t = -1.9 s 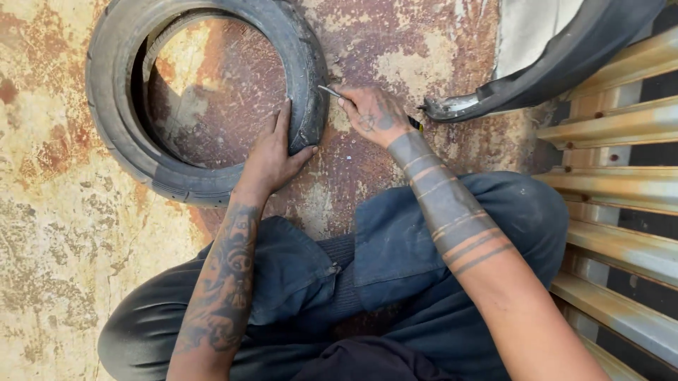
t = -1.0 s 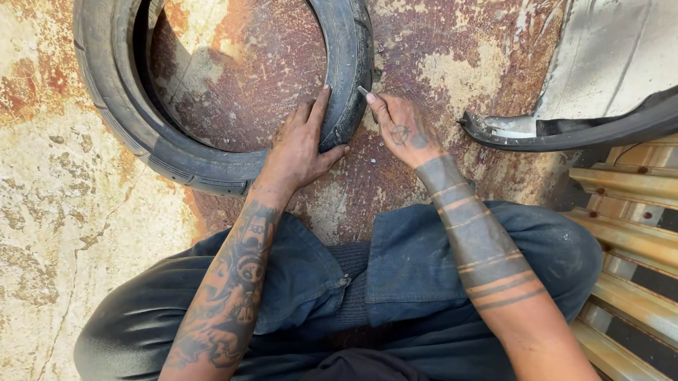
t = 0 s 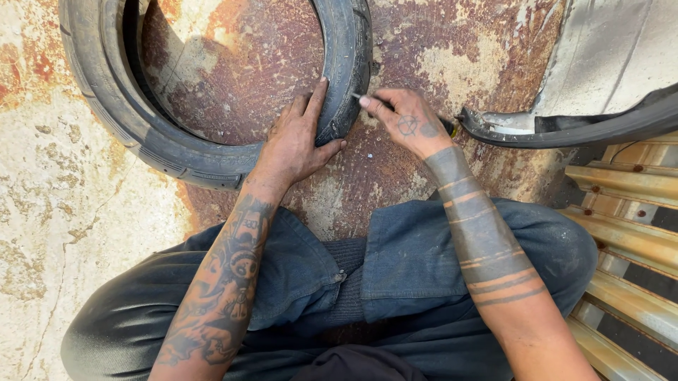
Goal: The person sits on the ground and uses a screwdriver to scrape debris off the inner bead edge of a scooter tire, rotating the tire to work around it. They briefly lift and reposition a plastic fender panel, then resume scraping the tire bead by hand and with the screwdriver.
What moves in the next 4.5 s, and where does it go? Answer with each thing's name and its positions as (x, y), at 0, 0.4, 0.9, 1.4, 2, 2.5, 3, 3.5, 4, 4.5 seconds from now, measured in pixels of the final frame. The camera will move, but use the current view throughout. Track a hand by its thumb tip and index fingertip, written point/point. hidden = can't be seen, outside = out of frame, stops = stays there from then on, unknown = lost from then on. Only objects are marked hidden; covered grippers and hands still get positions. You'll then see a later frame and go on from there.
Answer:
black scooter tire: (216, 64) (217, 62) (223, 73) (253, 81) (233, 90) (242, 94) (253, 108) (251, 112) (253, 104) (242, 97)
yellow and black flathead screwdriver: (409, 115) (401, 119) (415, 115) (406, 114) (411, 105) (397, 107) (403, 101) (404, 94) (405, 94) (408, 105)
right hand: (364, 96)/(372, 114) (355, 107)/(363, 123) (372, 94)/(385, 116) (350, 107)/(370, 115) (357, 89)/(395, 103) (345, 102)/(368, 112) (354, 85)/(388, 101) (366, 75)/(391, 97) (371, 77)/(386, 97) (371, 75)/(385, 97)

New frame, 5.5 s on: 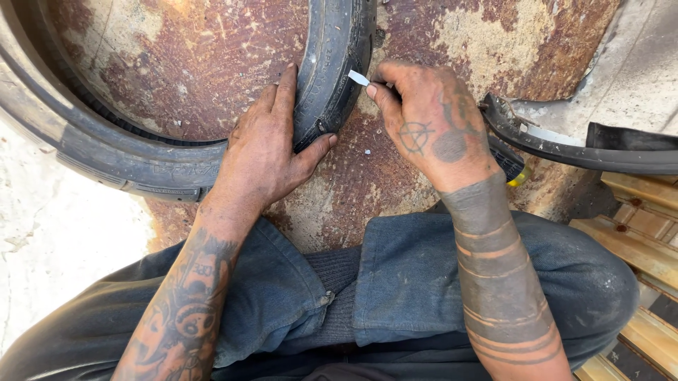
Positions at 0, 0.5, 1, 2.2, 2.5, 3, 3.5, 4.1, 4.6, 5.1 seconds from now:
black scooter tire: (182, 66) (173, 64) (171, 72) (170, 85) (169, 83) (170, 80) (172, 62) (170, 27) (175, 23) (161, 18)
yellow and black flathead screwdriver: (443, 129) (423, 156) (441, 95) (437, 121) (423, 129) (417, 134) (435, 140) (433, 136) (442, 125) (438, 129)
left hand: (329, 139)/(286, 65) (322, 139)/(284, 68) (323, 141)/(283, 69) (322, 141)/(282, 69) (321, 140)/(283, 68) (320, 141)/(285, 68) (324, 146)/(291, 77) (327, 146)/(297, 80) (342, 143)/(305, 77) (338, 140)/(293, 70)
right hand: (377, 89)/(376, 87) (351, 138)/(354, 137) (356, 111)/(359, 106) (342, 119)/(342, 119) (335, 121)/(340, 119) (324, 120)/(338, 125) (338, 112)/(347, 116) (339, 126)/(353, 129) (359, 100)/(366, 89) (366, 83)/(367, 72)

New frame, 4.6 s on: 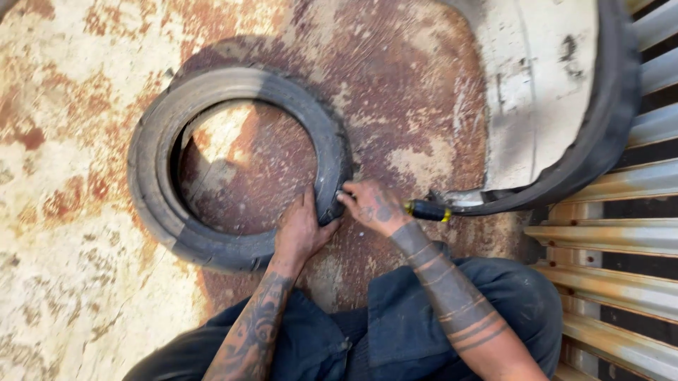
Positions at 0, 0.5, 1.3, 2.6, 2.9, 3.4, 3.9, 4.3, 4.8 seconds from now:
black scooter tire: (240, 167) (235, 165) (291, 174) (277, 172) (276, 181) (253, 182) (248, 201) (248, 211) (248, 211)
yellow and black flathead screwdriver: (396, 205) (389, 203) (379, 197) (399, 207) (401, 218) (393, 222) (362, 239) (361, 244) (344, 236)
left hand: (336, 223)/(310, 188) (333, 222)/(303, 184) (337, 263)/(345, 217) (341, 224)/(318, 179) (319, 233)/(306, 190) (325, 226)/(305, 184) (327, 222)/(329, 204) (311, 204)/(306, 200) (321, 212)/(320, 206)
right hand: (343, 196)/(347, 191) (345, 182)/(345, 180) (352, 174)/(345, 168) (371, 194)/(376, 186) (365, 192)/(374, 189) (365, 188)/(370, 186) (334, 209)/(338, 203) (331, 207)/(339, 208) (326, 207)/(320, 210)

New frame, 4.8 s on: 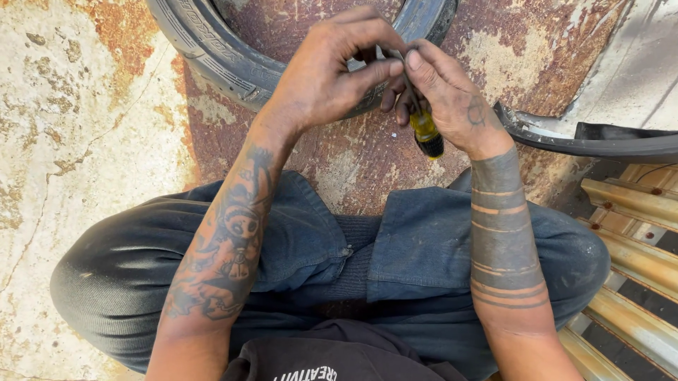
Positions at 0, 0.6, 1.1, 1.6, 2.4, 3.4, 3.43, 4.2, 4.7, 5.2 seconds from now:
black scooter tire: (302, 32) (291, 21) (292, 22) (289, 22) (287, 30) (299, 34) stops
yellow and black flathead screwdriver: (420, 114) (465, 84) (463, 88) (467, 87) (459, 87) (463, 74) (463, 72) (467, 72) (459, 80) (443, 97)
left hand: (399, 68)/(404, 56) (333, 73)/(329, 34) (320, 100)/(326, 40) (320, 99)/(328, 40) (311, 94)/(329, 47) (304, 91)/(330, 42) stops
right hand: (413, 60)/(391, 68) (411, 91)/(404, 78) (405, 90)/(402, 83) (403, 88)/(399, 81) (396, 95)/(393, 85) (398, 84)/(388, 76) (397, 84)/(387, 76) (386, 78)/(386, 80) (383, 87)/(380, 84) (379, 98)/(369, 101)

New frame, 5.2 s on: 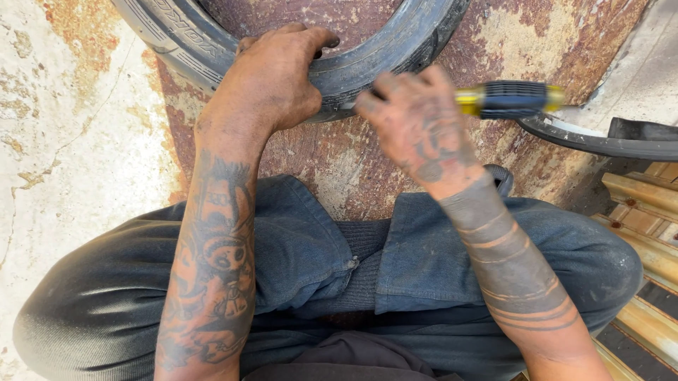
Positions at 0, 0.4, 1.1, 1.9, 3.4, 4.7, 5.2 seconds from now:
black scooter tire: (290, 30) (301, 31) (299, 34) (301, 32) (295, 10) (271, 38) (271, 38)
yellow and black flathead screwdriver: (458, 102) (454, 109) (492, 98) (495, 96) (420, 134) (391, 95) (429, 63)
left hand: (301, 94)/(327, 34) (309, 93)/(335, 33) (324, 88)/(341, 31) (319, 89)/(341, 33) (364, 95)/(377, 43) (349, 42)/(313, 48) (354, 59)/(322, 62)
right hand: (385, 101)/(374, 105) (372, 121)/(366, 116) (405, 100)/(400, 93) (407, 104)/(401, 93) (345, 147)/(347, 141) (382, 123)/(394, 83) (409, 90)/(456, 54)

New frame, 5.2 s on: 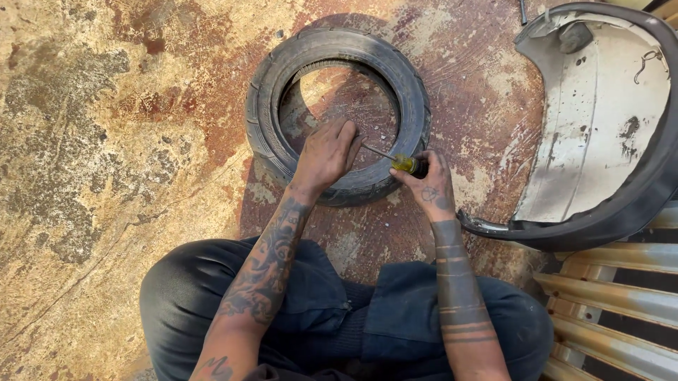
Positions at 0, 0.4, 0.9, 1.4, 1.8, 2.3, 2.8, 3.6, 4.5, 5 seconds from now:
black scooter tire: (338, 116) (338, 116) (335, 105) (341, 110) (382, 132) (313, 75) (271, 57) (357, 106) (375, 89) (376, 89)
yellow and black flathead screwdriver: (400, 162) (467, 135) (454, 147) (444, 134) (466, 129) (456, 139) (474, 133) (506, 184) (535, 189) (517, 192)
left hand: (364, 137)/(351, 137) (356, 131)/(343, 142) (363, 176)/(357, 151) (367, 199)/(354, 165) (389, 194)/(365, 156) (291, 102)/(273, 88) (271, 92)/(270, 71) (302, 73)/(316, 63) (384, 129)/(318, 61) (374, 137)/(327, 59)
right hand: (390, 173)/(414, 160) (452, 140)/(473, 139) (440, 165)/(451, 154) (428, 163)/(442, 156) (441, 159)/(452, 154) (444, 160)/(447, 161) (484, 165)/(497, 140) (544, 203)/(557, 169) (552, 207)/(573, 182) (532, 207)/(553, 183)

